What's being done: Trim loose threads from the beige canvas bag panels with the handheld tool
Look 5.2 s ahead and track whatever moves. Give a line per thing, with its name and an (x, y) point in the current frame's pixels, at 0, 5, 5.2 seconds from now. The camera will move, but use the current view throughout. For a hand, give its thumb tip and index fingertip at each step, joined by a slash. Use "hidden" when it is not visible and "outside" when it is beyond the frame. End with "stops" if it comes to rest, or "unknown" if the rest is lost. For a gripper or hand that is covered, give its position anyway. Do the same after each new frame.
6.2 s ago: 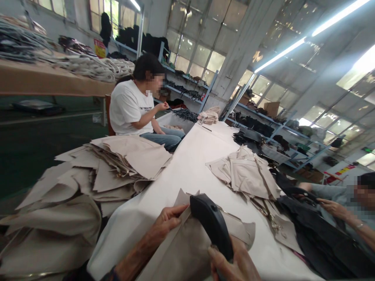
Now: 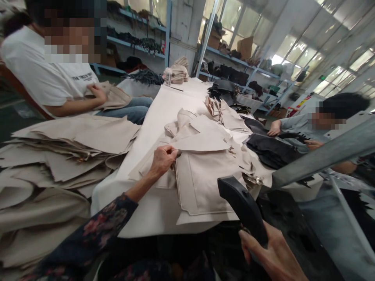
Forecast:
black handheld thread trimmer: (241, 205) hidden (189, 178)
beige canvas bag panel with flap: (206, 165) (198, 164) (199, 161)
left hand: (177, 152)/(176, 156) (170, 157)/(174, 160) (171, 157)/(174, 162)

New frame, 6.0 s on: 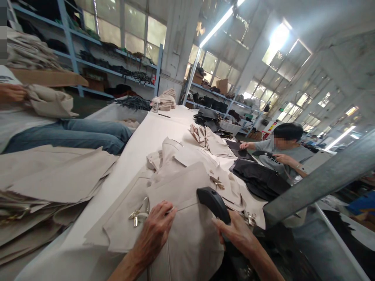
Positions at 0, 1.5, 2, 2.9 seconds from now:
black handheld thread trimmer: (213, 203) (211, 165) (208, 175) (213, 178)
beige canvas bag panel with flap: (185, 215) (186, 211) (185, 207) (186, 208)
left hand: (169, 217)/(180, 210) (163, 218)/(176, 212) (175, 179)/(180, 176) (198, 184)/(204, 182)
right hand: (213, 218)/(217, 227) (207, 175)/(212, 183) (206, 187)/(210, 198) (211, 192)/(213, 199)

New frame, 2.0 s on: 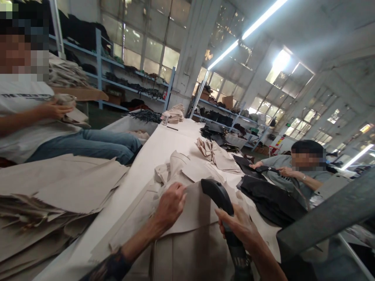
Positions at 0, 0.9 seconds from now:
left hand: (184, 196)/(188, 193) (207, 203)/(213, 201)
right hand: (215, 207)/(219, 220) (221, 213)/(223, 221)

